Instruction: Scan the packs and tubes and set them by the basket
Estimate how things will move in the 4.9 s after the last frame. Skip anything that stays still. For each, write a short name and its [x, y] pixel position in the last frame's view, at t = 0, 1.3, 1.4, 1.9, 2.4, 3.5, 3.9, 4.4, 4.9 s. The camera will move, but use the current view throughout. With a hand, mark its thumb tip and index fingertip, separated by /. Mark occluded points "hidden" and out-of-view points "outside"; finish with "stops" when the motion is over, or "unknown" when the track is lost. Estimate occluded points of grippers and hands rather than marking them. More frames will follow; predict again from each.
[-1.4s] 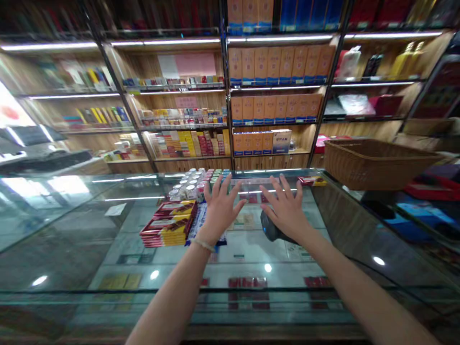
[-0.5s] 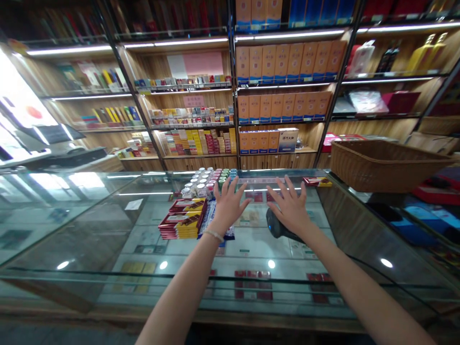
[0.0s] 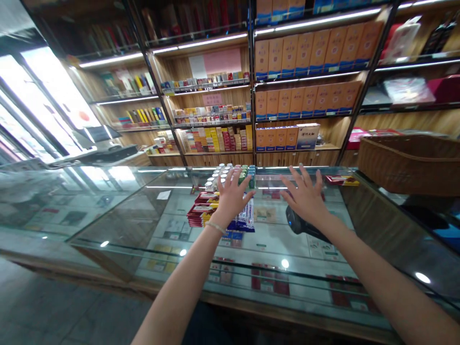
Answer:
red and yellow flat pack: [203, 209] [203, 209] [203, 209] [207, 212] [218, 203] [286, 172] [287, 180] [290, 183] [291, 184]
left hand: [253, 191]/[251, 178] [201, 219]/[193, 208] [201, 220]/[194, 210] [202, 219]/[195, 210] [214, 209]/[205, 198] [279, 179]/[268, 169] [277, 187]/[267, 176] [279, 192]/[277, 168] [282, 190]/[282, 174]
right hand: [282, 190]/[281, 177] [216, 222]/[225, 204] [216, 222]/[225, 204] [218, 219]/[225, 207] [229, 214]/[237, 199] [300, 182]/[303, 166] [298, 190]/[303, 174] [302, 191]/[303, 174] [298, 193]/[299, 176]

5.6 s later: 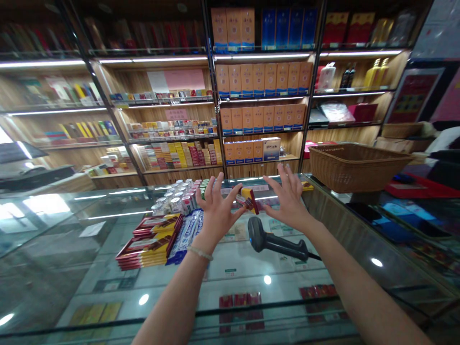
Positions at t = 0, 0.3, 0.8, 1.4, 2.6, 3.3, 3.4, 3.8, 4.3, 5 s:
red and yellow flat pack: [248, 199] [261, 213] [253, 212] [252, 199] [244, 198] [239, 196] [236, 196] stops
black handheld barcode scanner: [273, 241] [273, 241] [273, 241] [273, 241] [273, 241] [268, 234] [268, 224] [274, 202] [266, 219] [264, 220]
left hand: [243, 206]/[239, 187] [255, 216]/[254, 195] [252, 215]/[252, 194] [253, 214]/[237, 180] [242, 208]/[233, 189] [236, 208]/[228, 189] [235, 208]/[227, 189] stops
right hand: [266, 204]/[262, 179] [261, 210]/[254, 188] [261, 210]/[258, 190] [263, 208]/[265, 189] [256, 251]/[259, 207] [269, 244]/[268, 232] [269, 235]/[266, 224] [270, 211]/[269, 198] [264, 232]/[262, 215] [265, 236]/[264, 217]

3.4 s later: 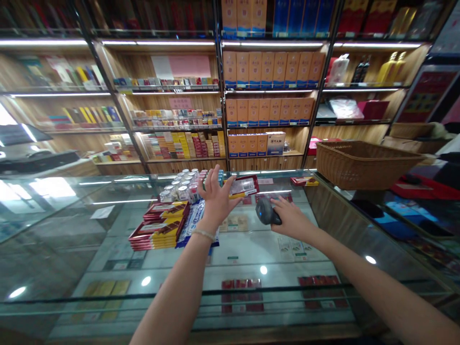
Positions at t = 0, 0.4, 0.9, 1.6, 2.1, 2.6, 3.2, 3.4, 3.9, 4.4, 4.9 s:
red and yellow flat pack: [243, 187] [241, 187] [241, 186] [241, 186] [241, 187] [241, 187] [243, 188] [244, 188] [249, 189] [251, 189] [253, 194]
black handheld barcode scanner: [272, 215] [280, 194] [272, 210] [271, 211] [277, 204] [270, 215] [266, 225] [271, 228] stops
left hand: [241, 198]/[234, 179] [238, 198]/[232, 180] [238, 197]/[231, 179] [239, 197]/[231, 179] [239, 197]/[232, 179] [239, 196]/[232, 179] [241, 198]/[234, 180] [242, 199]/[235, 180] [245, 202]/[242, 181] [246, 200]/[243, 177] [252, 203]/[251, 183]
right hand: [274, 226]/[271, 215] [276, 203]/[275, 191] [270, 222]/[268, 206] [270, 226]/[270, 208] [276, 214]/[277, 201] [270, 225]/[267, 207] [259, 242]/[261, 209] [260, 213]/[264, 187] [263, 198]/[262, 180] [264, 198]/[265, 180] [260, 203]/[259, 183]

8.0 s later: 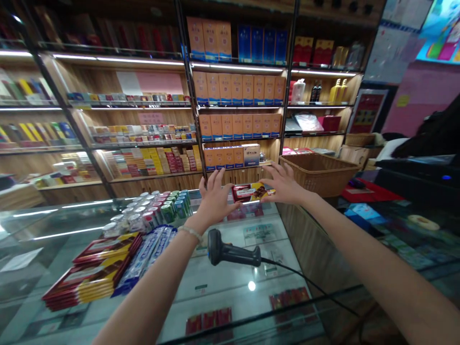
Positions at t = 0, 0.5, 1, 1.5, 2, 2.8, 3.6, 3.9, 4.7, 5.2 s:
red and yellow flat pack: [249, 193] [267, 185] [269, 186] [269, 188] [268, 190] [272, 195] stops
left hand: [239, 204]/[233, 188] [261, 193]/[253, 182] [266, 193]/[259, 183] [266, 195]/[259, 186] [266, 196]/[258, 189] [261, 196]/[254, 183] [225, 195]/[220, 181] [205, 201]/[202, 186] [181, 226]/[179, 210] [181, 228]/[180, 212]
right hand: [261, 200]/[260, 184] [277, 191]/[275, 179] [279, 192]/[275, 182] [277, 193]/[273, 185] [277, 196]/[275, 189] [274, 194]/[268, 181] [240, 193]/[240, 178] [231, 199]/[231, 185] [210, 222]/[211, 209] [208, 226]/[210, 214]

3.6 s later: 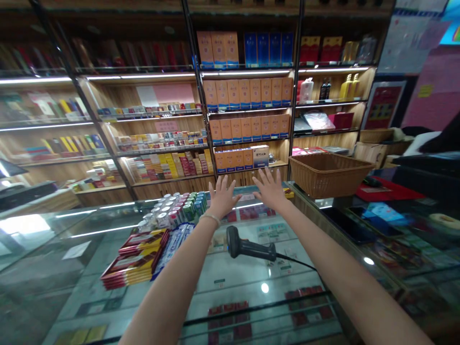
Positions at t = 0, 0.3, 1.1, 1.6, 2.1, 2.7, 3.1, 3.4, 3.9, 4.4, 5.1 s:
red and yellow flat pack: [145, 239] [145, 239] [145, 239] [145, 239] [145, 239] [145, 239] [145, 239] [148, 248] [150, 240] [169, 221] [223, 199]
left hand: [240, 195]/[234, 182] [223, 200]/[219, 187] [203, 222]/[201, 208] [204, 224]/[202, 210] [183, 225]/[181, 209] [124, 244]/[120, 232] [135, 253]/[127, 248] [137, 257]/[130, 256] [134, 248]/[126, 250] [154, 234]/[148, 232] [213, 208]/[205, 206]
right hand: [254, 193]/[253, 178] [246, 198]/[246, 185] [229, 219]/[229, 207] [227, 222]/[228, 212] [202, 226]/[205, 213] [156, 244]/[167, 228] [156, 253]/[170, 238] [155, 253]/[169, 241] [161, 244]/[168, 232] [184, 229]/[187, 215] [238, 207]/[238, 197]

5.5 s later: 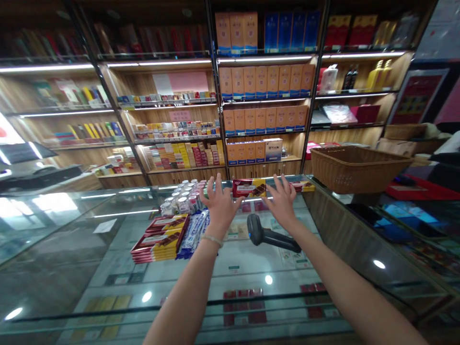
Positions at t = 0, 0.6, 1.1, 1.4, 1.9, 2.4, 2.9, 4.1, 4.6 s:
red and yellow flat pack: [249, 188] [253, 193] [254, 196] [252, 198] [244, 205] [250, 207] [255, 202] [245, 195] [243, 197]
left hand: [241, 195]/[233, 193] [243, 201]/[235, 197] [252, 207]/[246, 187] [249, 206]/[244, 190] [250, 204]/[241, 190] [258, 210]/[250, 193] [259, 213]/[248, 189] [242, 205]/[237, 188] [241, 206]/[235, 189]
right hand: [265, 195]/[264, 186] [262, 195]/[263, 196] [261, 196]/[262, 200] [255, 197]/[259, 200] [255, 201]/[244, 202] [266, 208]/[262, 185] [264, 208]/[263, 191] [257, 226]/[263, 195] [265, 242]/[267, 230]

